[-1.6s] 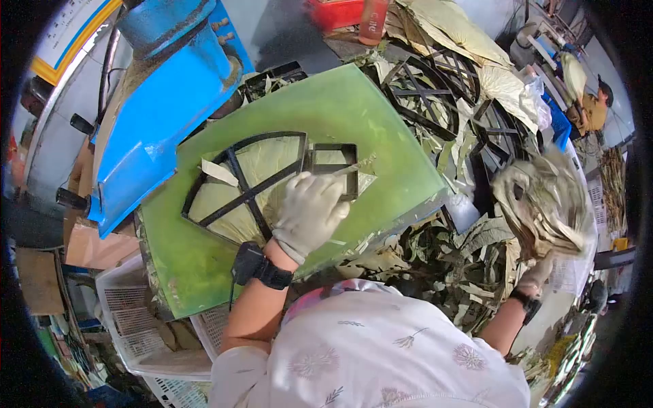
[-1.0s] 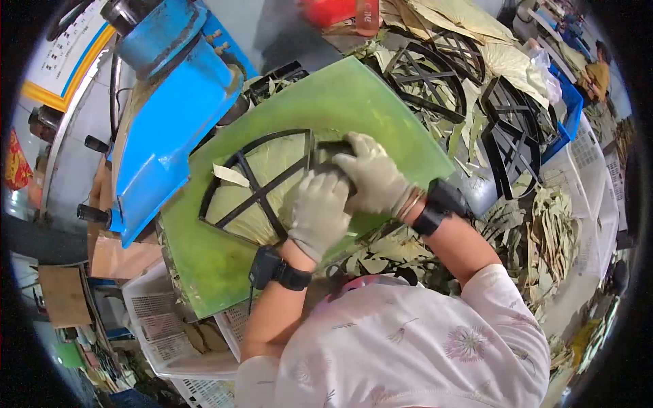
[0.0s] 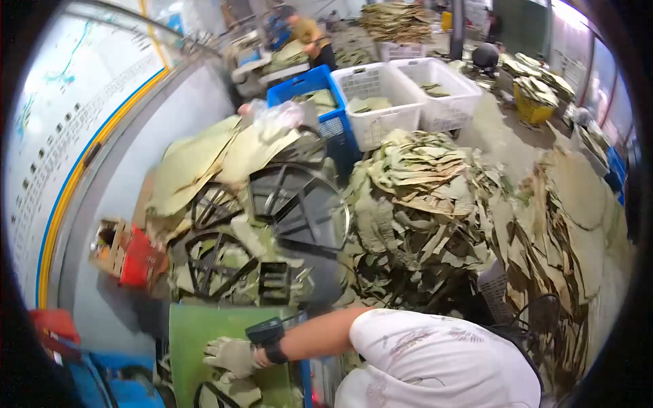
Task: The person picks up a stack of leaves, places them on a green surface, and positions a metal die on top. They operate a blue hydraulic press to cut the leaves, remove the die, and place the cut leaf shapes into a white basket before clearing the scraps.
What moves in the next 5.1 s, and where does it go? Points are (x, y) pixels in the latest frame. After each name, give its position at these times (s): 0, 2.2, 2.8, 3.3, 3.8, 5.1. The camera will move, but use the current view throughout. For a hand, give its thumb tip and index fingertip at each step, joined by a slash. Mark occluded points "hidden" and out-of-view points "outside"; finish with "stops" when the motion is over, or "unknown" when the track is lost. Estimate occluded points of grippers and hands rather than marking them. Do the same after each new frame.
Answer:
fan-shaped black metal die: (214, 398) (214, 398) (217, 405) outside outside (214, 254)

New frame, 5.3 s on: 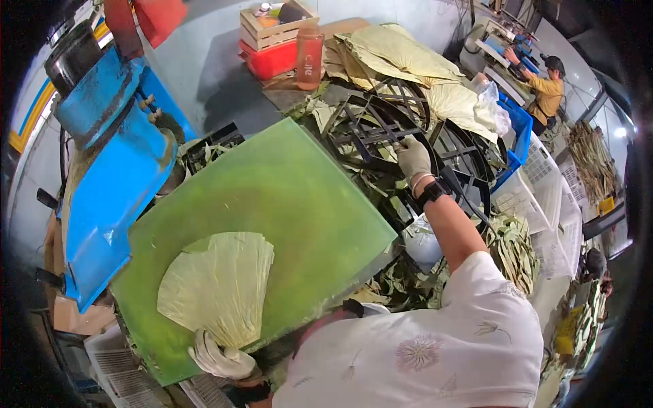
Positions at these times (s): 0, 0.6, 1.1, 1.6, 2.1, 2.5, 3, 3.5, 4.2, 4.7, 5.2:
fan-shaped cut leaf stack: (219, 286) (216, 296) (217, 291) (218, 307) outside outside outside outside stops
left hand: (230, 349)/(207, 333) (228, 353)/(204, 339) (232, 369)/(227, 360) (242, 389)/(224, 377) outside outside outside outside unknown
right hand: (395, 144)/(402, 145) (256, 193)/(247, 170) (211, 280)/(200, 258) (203, 322)/(190, 296) (185, 364)/(171, 342) (161, 383)/(145, 363) (159, 382)/(145, 363) (154, 379)/(141, 364) outside outside outside

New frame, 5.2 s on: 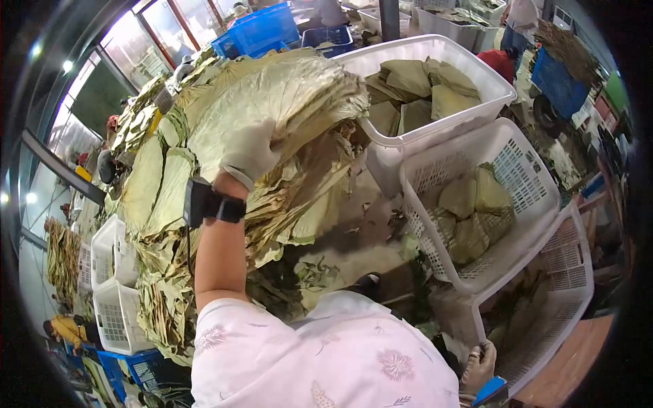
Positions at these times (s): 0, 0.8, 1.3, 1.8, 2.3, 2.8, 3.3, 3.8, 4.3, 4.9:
stack of large whole leaves: (281, 107) (256, 103) (269, 30) (449, 49) (566, 289) (545, 301) (550, 280) (582, 351) hidden outside
left hand: (277, 150)/(269, 132) (280, 147)/(286, 124) (223, 76)/(211, 54) (435, 124)/(434, 108) (520, 337)/(537, 310) (527, 302)/(541, 287) (541, 229)/(546, 237) (569, 248)/(570, 254) (554, 347)/(551, 363) outside
right hand: (479, 350)/(484, 345) (453, 349)/(459, 345) (461, 331)/(469, 325) (479, 327)/(476, 298) (511, 392)/(524, 365) (513, 376)/(520, 360) (510, 351)/(514, 342) (514, 401)/(524, 398) outside outside

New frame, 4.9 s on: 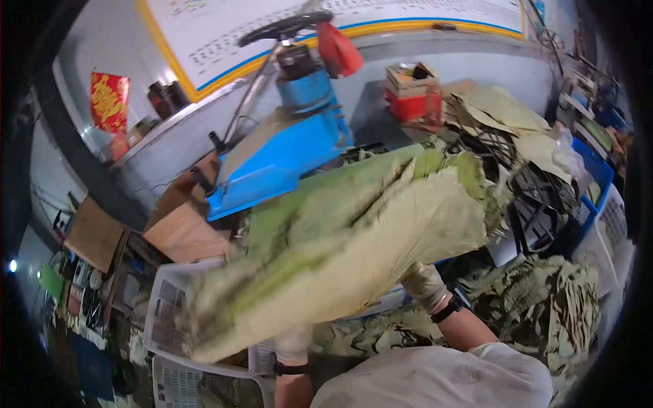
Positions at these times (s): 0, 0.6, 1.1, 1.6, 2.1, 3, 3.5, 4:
stack of large whole leaves: (347, 250) (379, 295) (448, 145) (344, 238) (365, 252) (356, 241) (354, 231) (353, 222)
left hand: (301, 306)/(295, 295) (318, 291)/(314, 277) (333, 282)/(337, 268) (326, 280)/(336, 272) (310, 304)/(310, 294) (290, 286)/(290, 279) (288, 267)/(291, 255) (318, 253)/(302, 236)
right hand: (419, 263)/(405, 248) (435, 275)/(422, 271) (489, 203)/(492, 184) (343, 286)/(333, 272) (434, 268)/(421, 268) (434, 244)/(425, 247) (435, 223)/(430, 221) (417, 215)/(420, 213)

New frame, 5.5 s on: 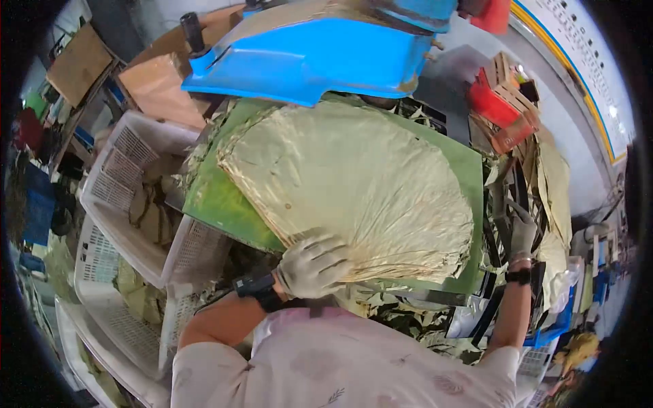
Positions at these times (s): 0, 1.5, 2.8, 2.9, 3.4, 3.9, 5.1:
blue press swing arm: (311, 53) (311, 53) (311, 53) (311, 53) (311, 53) (311, 53) (294, 100)
fan-shaped black metal die: (507, 209) (335, 161) (315, 162) (311, 160) (307, 157) (255, 149) (255, 149)
fan-shaped black metal die: hidden (500, 213) (420, 210) (420, 208) (419, 207) (417, 208) (411, 201)
stack of large whole leaves: (347, 189) (374, 206) (356, 207) stops
left hand: (342, 283)/(347, 265) (355, 286)/(344, 261) (343, 229)/(341, 213) (345, 226)/(341, 216) (352, 217)/(345, 210) (318, 171)/(323, 144) (202, 111)/(189, 88)
right hand: (515, 215)/(512, 211) (495, 224)/(498, 225) (418, 230)/(424, 224) (419, 231)/(424, 224) (419, 229)/(426, 223) (418, 229)/(425, 226) (418, 224)/(427, 218)

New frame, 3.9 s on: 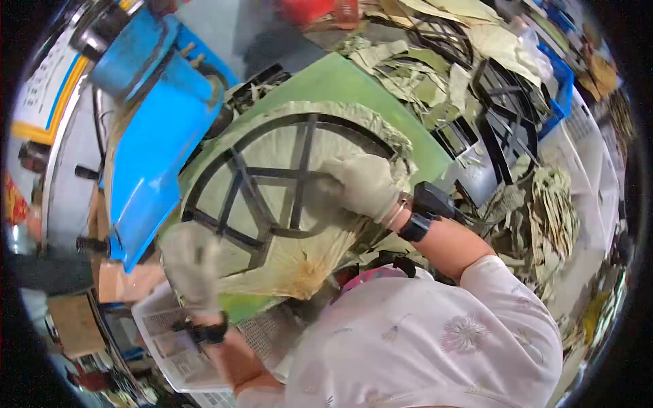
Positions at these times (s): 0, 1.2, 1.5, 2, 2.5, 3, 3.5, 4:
blue press swing arm: (155, 148) (171, 206) (194, 200) (245, 177) (257, 162) (234, 177) (173, 230) (157, 234)
fan-shaped black metal die: (304, 175) (319, 153) (334, 152) stops
left hand: (215, 243)/(195, 227) (126, 306)/(113, 299) (115, 330)/(99, 318) (170, 330)/(142, 309) (196, 310)/(169, 299) (181, 313)/(181, 300) (101, 283)/(109, 280) (103, 267)/(111, 266)
right hand: (329, 183)/(333, 173) (324, 181)/(327, 167) (261, 324)/(221, 270) (356, 123)/(315, 127) (376, 110)/(341, 117) (360, 126)/(334, 142) (164, 327)/(169, 319) (154, 327)/(164, 316)

